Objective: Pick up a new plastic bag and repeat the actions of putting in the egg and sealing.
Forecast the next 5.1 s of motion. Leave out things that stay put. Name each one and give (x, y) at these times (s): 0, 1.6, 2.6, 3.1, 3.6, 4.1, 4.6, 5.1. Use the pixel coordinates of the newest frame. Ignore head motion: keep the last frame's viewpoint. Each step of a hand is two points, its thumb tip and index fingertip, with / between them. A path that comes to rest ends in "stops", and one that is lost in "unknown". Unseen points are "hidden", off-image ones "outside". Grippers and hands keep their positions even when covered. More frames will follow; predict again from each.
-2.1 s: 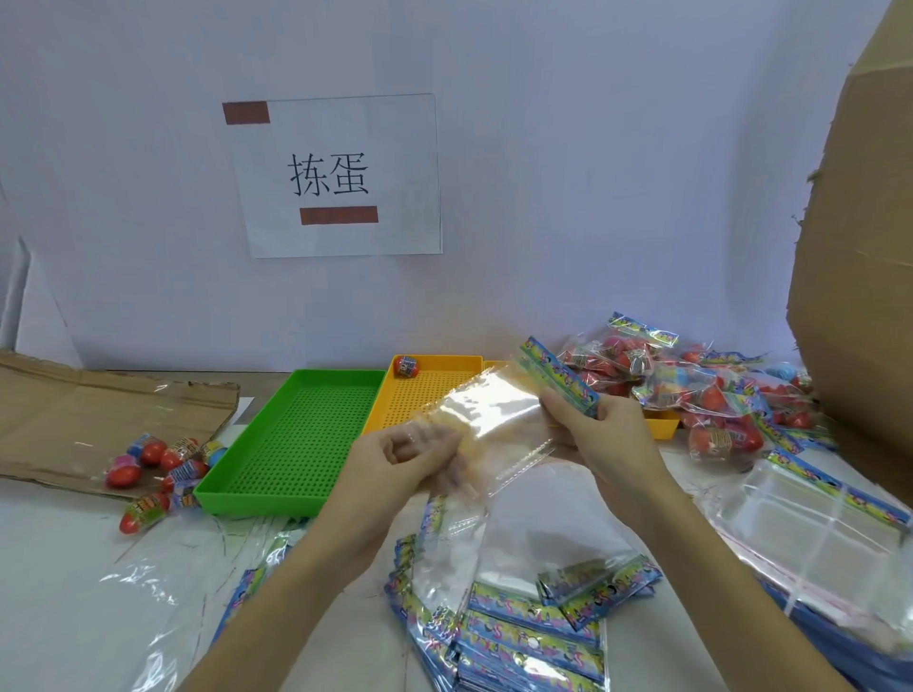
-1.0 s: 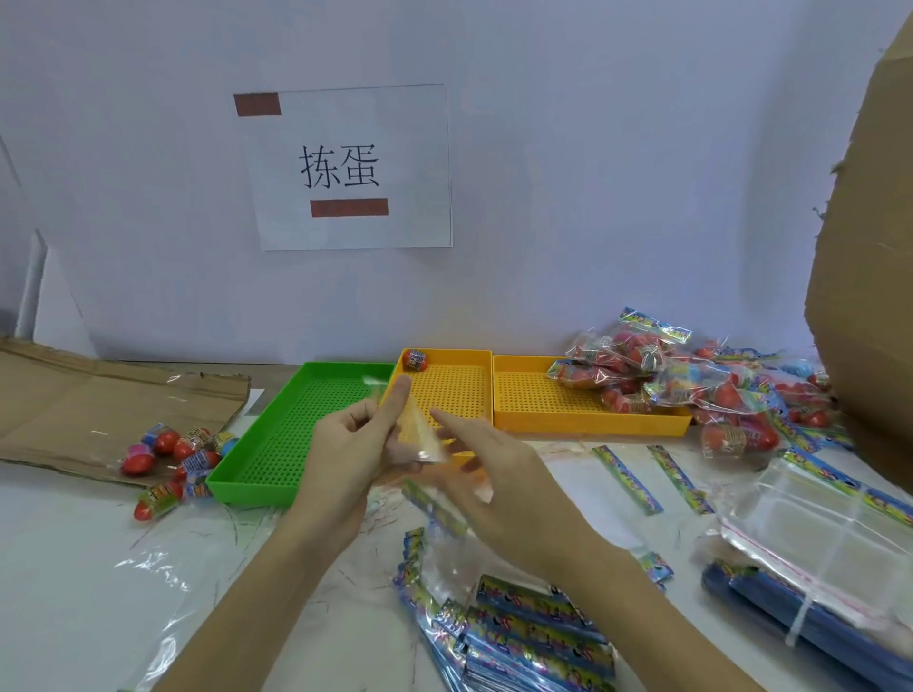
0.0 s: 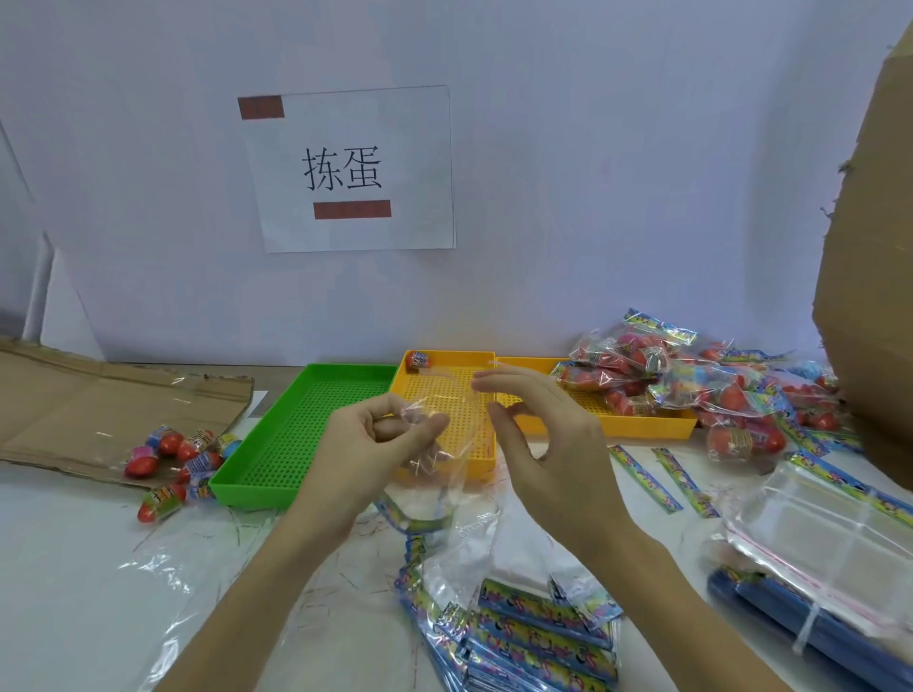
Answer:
clear plastic bag with colorful header: (425, 471) (448, 435) (445, 455) (425, 449) (357, 417) (373, 426) (416, 437) (429, 455)
red toy egg with blue wrapper: (418, 361) (418, 361) (418, 361) (418, 361) (418, 361) (438, 361) (467, 361) (457, 401)
left hand: (445, 420)/(431, 431) (406, 383)/(473, 432) (477, 483)/(484, 433) (443, 458)/(440, 442) (366, 411)/(369, 409) (378, 412)/(381, 412) (418, 428)/(418, 428) (444, 448)/(444, 439)
right hand: (498, 404)/(481, 384) (480, 419)/(480, 426) (481, 432)/(485, 445) (466, 419)/(445, 418) (441, 365)/(427, 353) (410, 365)/(413, 362) (454, 369)/(475, 347) (464, 414)/(457, 383)

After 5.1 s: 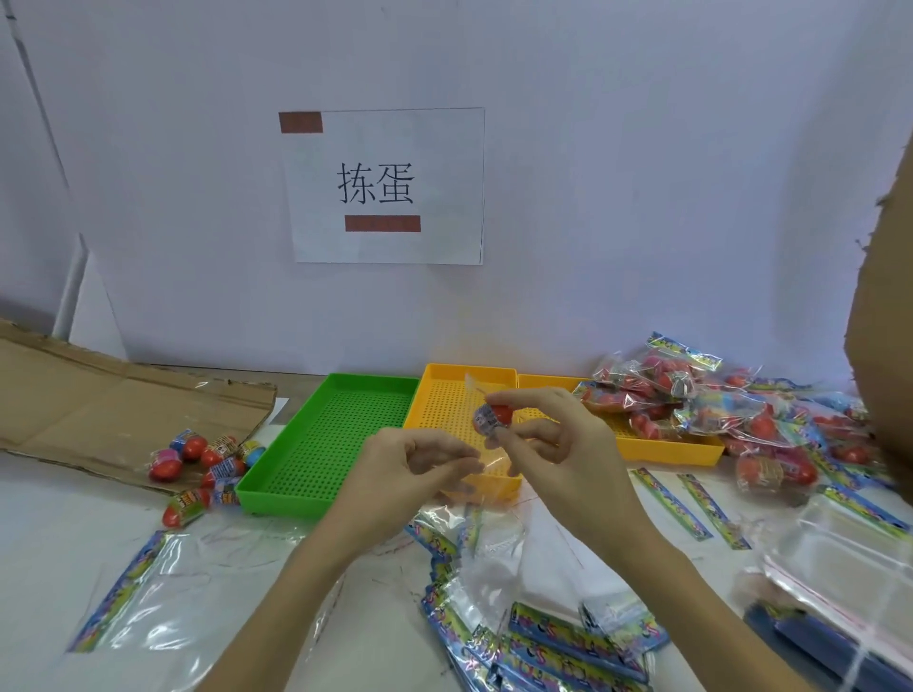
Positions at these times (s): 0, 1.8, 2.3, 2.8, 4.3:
clear plastic bag with colorful header: (459, 471) (370, 427) (378, 440) (388, 456) (445, 484)
red toy egg with blue wrapper: (492, 418) (372, 434) (375, 438) (377, 443) (426, 462)
red toy egg with blue wrapper: hidden hidden hidden (417, 373) (466, 477)
left hand: (475, 465)/(473, 456) (370, 430)/(373, 418) unknown
right hand: (499, 431)/(494, 400) (328, 426)/(304, 424) unknown

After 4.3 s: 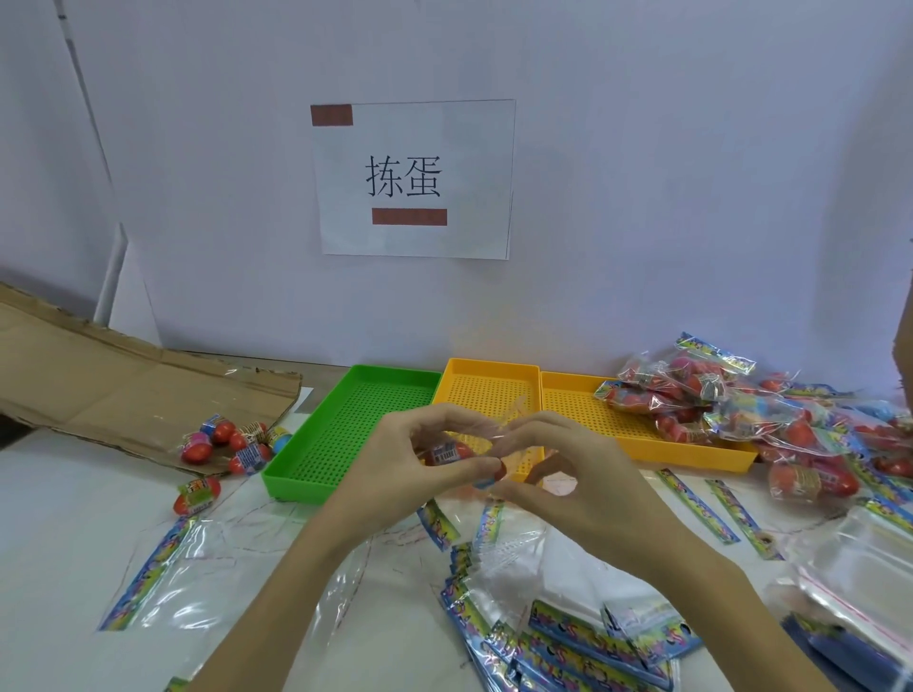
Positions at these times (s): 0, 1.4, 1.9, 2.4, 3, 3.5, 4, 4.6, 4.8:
clear plastic bag with colorful header: (468, 478) hidden (439, 433) (431, 451) (478, 481) (480, 487) (457, 488) (442, 459) (446, 462)
red toy egg with blue wrapper: (449, 455) hidden hidden (422, 445) (452, 466) (449, 484) (446, 502) (425, 484) (427, 487)
red toy egg with blue wrapper: (489, 472) hidden hidden (452, 451) (491, 487) (496, 493) (480, 489) (461, 465) (463, 467)
red toy egg with blue wrapper: (250, 458) hidden (258, 402) (503, 402) (515, 409) (492, 446) (454, 448) (427, 434) (429, 436)

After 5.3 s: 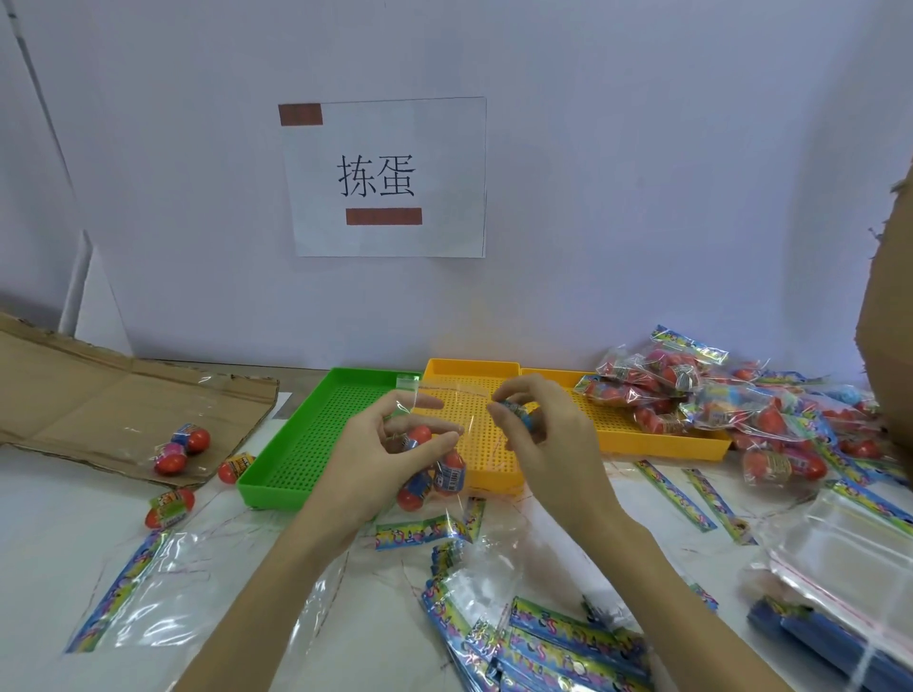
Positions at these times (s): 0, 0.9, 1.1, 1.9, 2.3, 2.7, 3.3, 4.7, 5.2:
clear plastic bag with colorful header: (432, 464) (452, 474) (457, 472) (449, 484) (447, 489) (452, 451) (473, 443) (503, 518) (502, 528)
red toy egg with blue wrapper: (414, 491) hidden hidden (432, 501) (428, 503) (439, 487) (455, 464) (491, 539) (488, 551)
red toy egg with blue wrapper: (448, 472) (466, 486) (471, 487) (469, 498) (464, 506) (444, 481) (495, 467) (527, 540) (526, 547)
red toy egg with blue wrapper: (418, 441) (439, 454) (445, 456) (440, 451) (439, 450) (450, 436) (466, 415) (487, 500) (486, 508)
blue toy egg: (522, 418) (480, 425) (484, 416) (481, 454) (473, 472) (468, 427) (496, 415) (516, 498) (519, 502)
left hand: (455, 438)/(442, 409) (481, 465)/(476, 408) (483, 468)/(479, 397) (476, 444)/(470, 386) (475, 444)/(463, 392) (455, 414)/(448, 391) (462, 429)/(477, 402) (475, 428)/(504, 439) (477, 441)/(503, 458)
right hand: (493, 403)/(497, 398) (490, 430)/(473, 405) (496, 426)/(484, 403) (477, 478)/(461, 429) (482, 452)/(459, 438) (462, 456)/(454, 464) (488, 420)/(479, 459) (496, 424)/(489, 414) (492, 434)/(485, 430)

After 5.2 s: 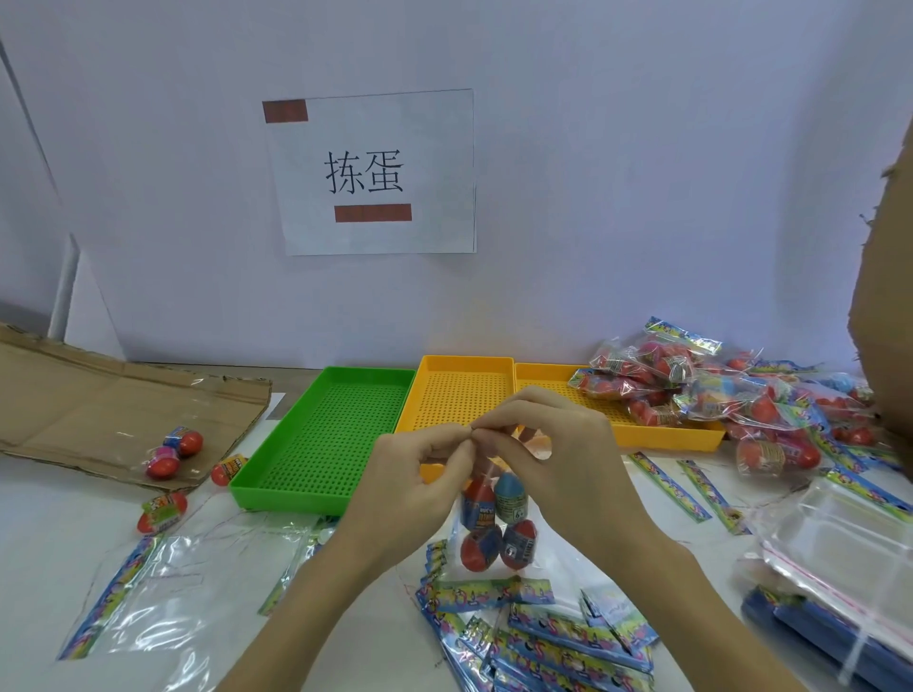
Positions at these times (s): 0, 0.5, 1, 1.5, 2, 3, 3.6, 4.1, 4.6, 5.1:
clear plastic bag with colorful header: (494, 525) (492, 528) (464, 496) (466, 489) (483, 484) (486, 496) (488, 483) (483, 479) (488, 467) (465, 466)
red toy egg with blue wrapper: (481, 548) (477, 547) (445, 516) (450, 512) (470, 508) (475, 519) (475, 502) (469, 490) (478, 485) (472, 484)
red toy egg with blue wrapper: (518, 544) (516, 552) (481, 524) (484, 515) (505, 501) (513, 511) (516, 493) (507, 485) (513, 472) (484, 450)
red toy egg with blue wrapper: (478, 505) (476, 504) (442, 482) (444, 480) (462, 473) (465, 477) (465, 461) (460, 455) (457, 457) (436, 475)
blue toy egg: (511, 498) (511, 506) (474, 482) (476, 475) (489, 466) (495, 470) (497, 454) (492, 450) (487, 441) (449, 450)
left hand: (468, 438)/(494, 455) (470, 444)/(489, 466) (428, 422)/(461, 438) (426, 420)/(455, 432) (436, 429)/(468, 423) (447, 447)/(448, 432) (439, 440)/(439, 418) (433, 434)/(443, 430) (450, 441)/(438, 424) (453, 416)/(446, 417)
right hand: (482, 431)/(475, 427) (499, 433)/(507, 435) (594, 426)/(603, 451) (569, 426)/(540, 425) (516, 433)/(513, 443) (519, 432)/(510, 439) (536, 429)/(520, 422) (552, 417)/(519, 428) (518, 428)/(512, 419) (503, 421)/(497, 408)

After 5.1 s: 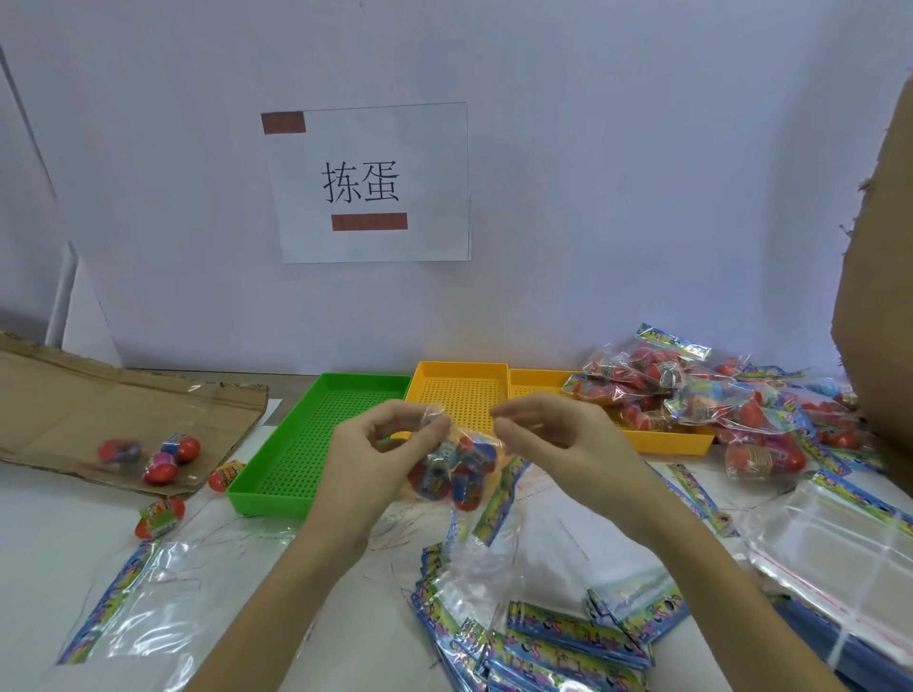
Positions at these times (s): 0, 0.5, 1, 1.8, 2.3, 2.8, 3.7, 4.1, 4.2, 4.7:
clear plastic bag with colorful header: (459, 471) (469, 457) (480, 467) (450, 439) (468, 483) (455, 451) (436, 455) (425, 458) (427, 462) (467, 388)
red toy egg with blue wrapper: (466, 488) (485, 471) (497, 481) (469, 446) (467, 463) (444, 434) (427, 443) (418, 444) (419, 445) (482, 378)
red toy egg with blue wrapper: (478, 455) (479, 431) (487, 441) (450, 415) (434, 493) (444, 474) hidden hidden hidden (448, 388)
red toy egg with blue wrapper: (431, 479) (447, 478) (459, 494) (439, 469) (497, 504) (486, 435) (465, 457) (451, 469) (452, 471) (498, 418)
blue toy egg: (444, 455) (441, 445) (453, 464) (422, 445) (470, 524) (484, 467) (447, 487) (428, 493) (427, 494) (467, 427)
left hand: (447, 422)/(441, 422) (437, 419)/(439, 415) (457, 436)/(455, 437) (417, 413)/(406, 421) (458, 418)/(437, 387) (422, 412)/(424, 418) (406, 396)/(412, 410) (412, 394)/(410, 399) (413, 392)/(411, 397) (396, 365)/(412, 378)
right hand: (496, 427)/(490, 414) (512, 413)/(509, 430) (515, 413)/(511, 437) (505, 414)/(492, 423) (485, 460)/(469, 476) (503, 414)/(494, 426) (482, 433)/(475, 445) (463, 456)/(466, 457) (463, 457)/(460, 454) (522, 402)/(512, 420)

